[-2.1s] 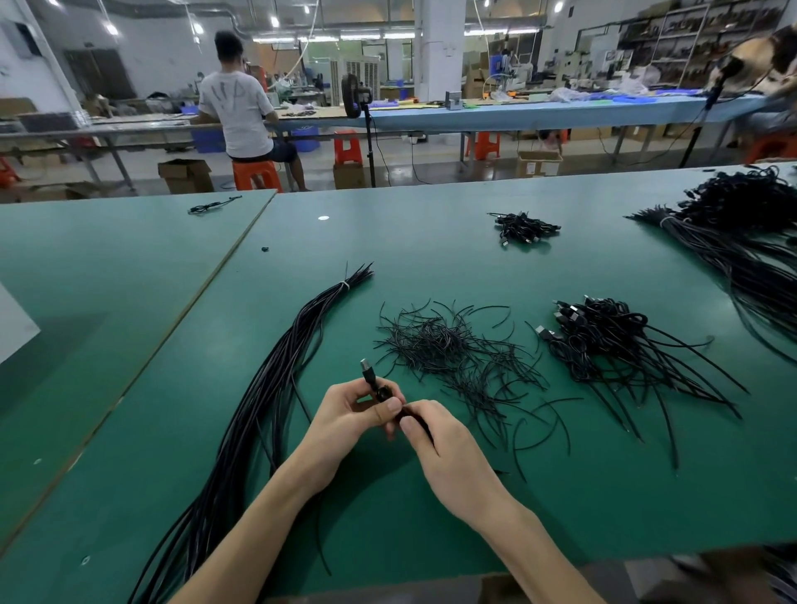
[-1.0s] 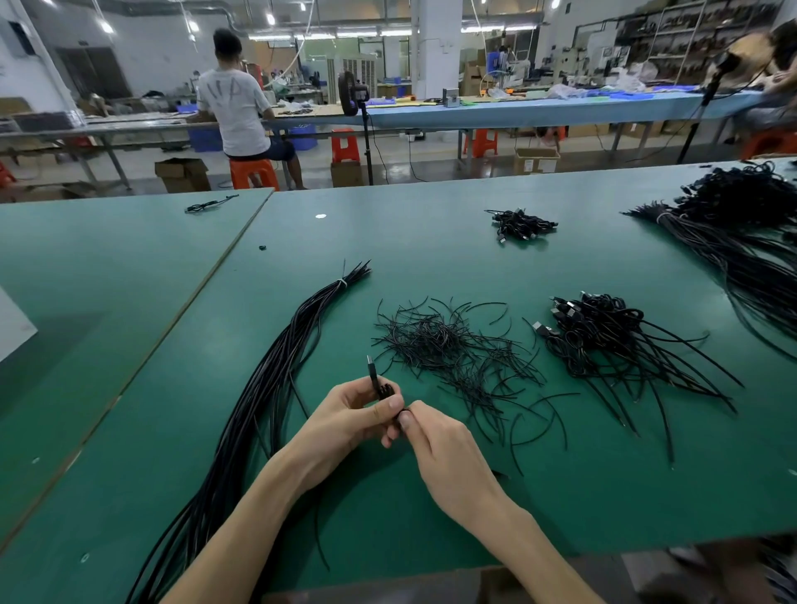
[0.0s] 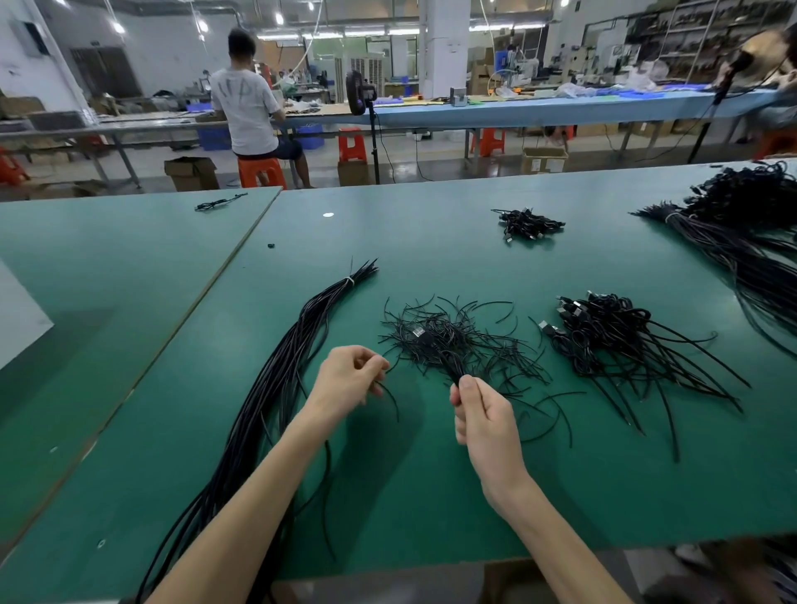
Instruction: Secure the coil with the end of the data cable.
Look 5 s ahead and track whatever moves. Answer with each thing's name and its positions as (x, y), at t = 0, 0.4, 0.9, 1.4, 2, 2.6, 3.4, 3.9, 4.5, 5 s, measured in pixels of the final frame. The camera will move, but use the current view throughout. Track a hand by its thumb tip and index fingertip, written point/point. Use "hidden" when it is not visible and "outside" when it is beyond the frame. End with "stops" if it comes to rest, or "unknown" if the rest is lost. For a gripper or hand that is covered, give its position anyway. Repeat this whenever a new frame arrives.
black USB data cable: (456, 369) (457, 367) (459, 368) (456, 369) (449, 371) (432, 382) (427, 384) (428, 383) (437, 384) (436, 387)
thin black twist tie: hidden hidden (396, 352) (381, 372) (434, 381) (435, 390) (436, 405) (431, 401) (437, 402) (442, 407)
left hand: (377, 361)/(385, 370) (416, 345)/(399, 355) (395, 354)/(380, 360) (373, 360)/(377, 377) (428, 372)/(416, 363) (434, 388)/(443, 360) (435, 406)/(452, 383) (426, 399)/(425, 407) (432, 401)/(445, 393) (446, 402)/(452, 382)
right hand: (464, 377)/(453, 409) (468, 378)/(456, 408) (467, 378)/(456, 407) (466, 379)/(455, 407) (461, 379)/(451, 412) (448, 383)/(439, 416) (441, 387)/(427, 418) (444, 386)/(438, 423) (446, 383)/(451, 425) (445, 388)/(458, 428)

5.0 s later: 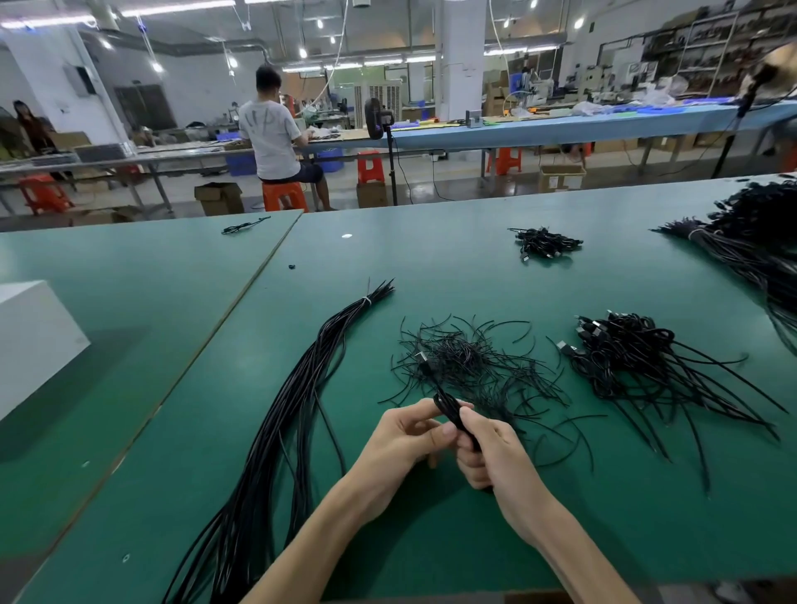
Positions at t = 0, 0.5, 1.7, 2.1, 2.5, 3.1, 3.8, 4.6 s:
thin black twist tie: (457, 428) (453, 422) (450, 424) (445, 421) (444, 419) (451, 422) (452, 425) (458, 416)
left hand: (461, 424)/(467, 404) (449, 421)/(456, 427) (445, 418)/(442, 435) (444, 415)/(440, 433) (440, 415)/(434, 437) (436, 428)/(440, 424) (446, 420)/(434, 422) (452, 411)/(457, 426)
right hand: (461, 409)/(474, 451) (459, 403)/(463, 450) (455, 405)/(468, 454) (447, 408)/(464, 457) (449, 410)/(443, 441) (461, 406)/(458, 442) (457, 406)/(457, 446) (466, 406)/(459, 406)

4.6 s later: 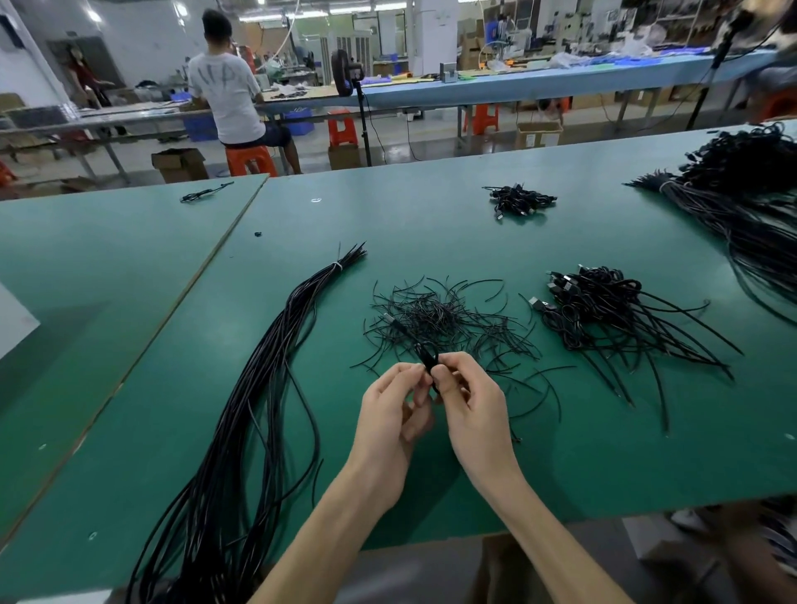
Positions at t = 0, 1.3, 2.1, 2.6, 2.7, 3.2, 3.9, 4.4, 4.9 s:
black USB data cable: (430, 361) (423, 366) (436, 376) (423, 370) (443, 371) (453, 372) (419, 388) (405, 384) (412, 383)
thin black twist tie: (428, 375) (421, 376) (430, 371) (418, 376) (436, 379) (426, 385) (413, 392) (400, 379) (412, 377)
left hand: (422, 370)/(427, 384) (411, 369)/(406, 391) (417, 364)/(417, 367) (409, 368)/(401, 386) (422, 373)/(417, 392) (437, 370)/(433, 381) (392, 389)/(391, 396) (392, 370)/(386, 383) (406, 366)/(394, 383)
right hand: (436, 364)/(429, 365) (420, 381)/(419, 366) (458, 346)/(423, 384) (413, 384)/(421, 372) (417, 383)/(425, 370) (457, 351)/(420, 391) (416, 394)/(420, 376) (416, 405)/(400, 396) (405, 392)/(411, 383)

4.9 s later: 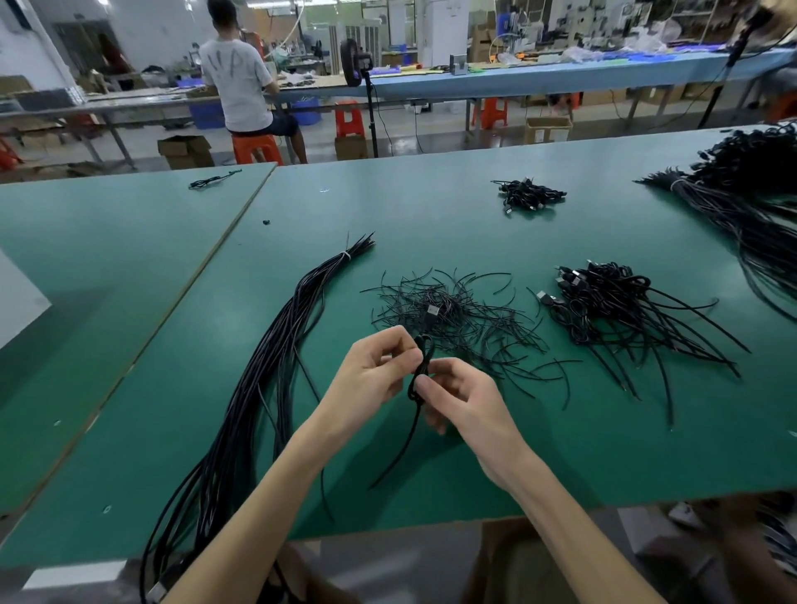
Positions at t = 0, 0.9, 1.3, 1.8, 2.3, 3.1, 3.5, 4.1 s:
left hand: (415, 354)/(403, 370) (412, 356)/(409, 382) (411, 345)/(417, 386) (418, 361)/(423, 386) (417, 373)/(413, 385) (420, 370)/(416, 386) (417, 363)/(408, 382) (410, 368)/(407, 391)
right hand: (415, 379)/(419, 371) (416, 378)/(426, 363) (430, 372)/(427, 373) (423, 376)/(420, 380) (425, 379)/(418, 390) (424, 384)/(419, 394) (426, 378)/(410, 383) (421, 384)/(426, 382)

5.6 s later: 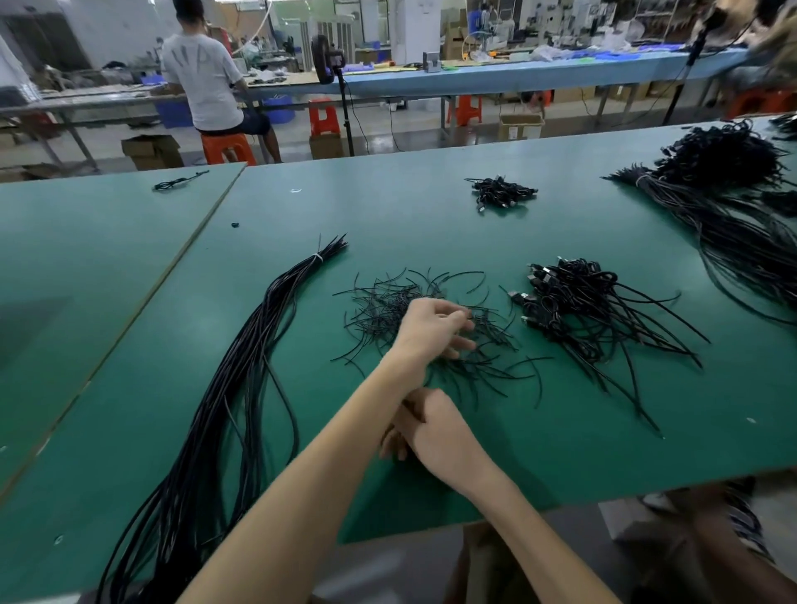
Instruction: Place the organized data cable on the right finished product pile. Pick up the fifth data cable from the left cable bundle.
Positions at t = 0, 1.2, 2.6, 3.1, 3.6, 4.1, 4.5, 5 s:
tied bundle of long black cables: (230, 377) (244, 420) (206, 393) (209, 396) (220, 392) (225, 382) (246, 350) (240, 353)
black USB data cable: hidden hidden (301, 372) (312, 381) (394, 312) (374, 370) (345, 404) (345, 423)
left hand: (459, 315)/(468, 316) (255, 341)/(253, 344) (285, 339)/(289, 347) (290, 342)/(275, 328) (293, 340)/(300, 308) (293, 338)/(294, 301) (331, 308)/(333, 279) (314, 299)/(315, 282)
right hand: (391, 408)/(378, 428) (382, 399)/(374, 412) (299, 372)/(292, 379) (318, 382)/(297, 392) (401, 321)/(387, 309) (366, 376)/(349, 367) (326, 402)/(311, 394) (329, 427)/(313, 431)

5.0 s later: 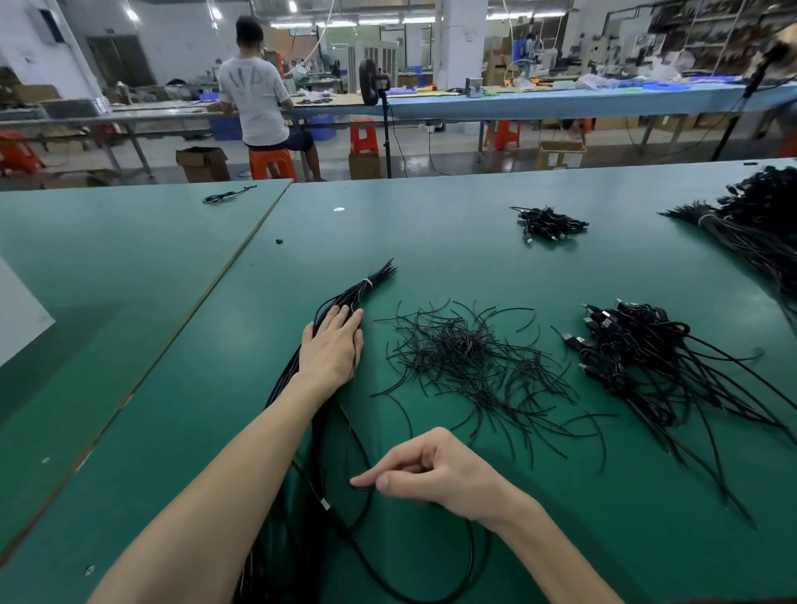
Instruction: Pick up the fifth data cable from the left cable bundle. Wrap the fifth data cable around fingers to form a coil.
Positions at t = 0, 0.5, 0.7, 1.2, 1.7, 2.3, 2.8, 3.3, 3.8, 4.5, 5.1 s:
tied bundle of long black cables: (285, 384) (243, 389) (244, 413) stops
black USB data cable: (392, 473) (410, 420) (423, 391) (495, 367) (522, 366) (489, 365) (478, 369) (476, 371) (492, 387) (431, 443) (458, 422)
left hand: (357, 326)/(358, 307) (286, 318)/(267, 310) (319, 324)/(324, 325) (361, 378)/(375, 345) (428, 512)/(430, 498) (366, 333)/(364, 339) (307, 335)/(326, 328) (319, 334)/(356, 331) (302, 334)/(337, 326) (330, 339)/(334, 366) (381, 381)/(365, 429)
right hand: (375, 477)/(358, 478) (410, 416)/(392, 425) (430, 397)/(413, 407) (497, 377)/(482, 369) (522, 378)/(508, 362) (492, 380)/(478, 365) (475, 385)/(452, 370) (468, 390)/(447, 376) (446, 397)/(486, 355) (393, 431)/(408, 454) (433, 399)/(435, 433)

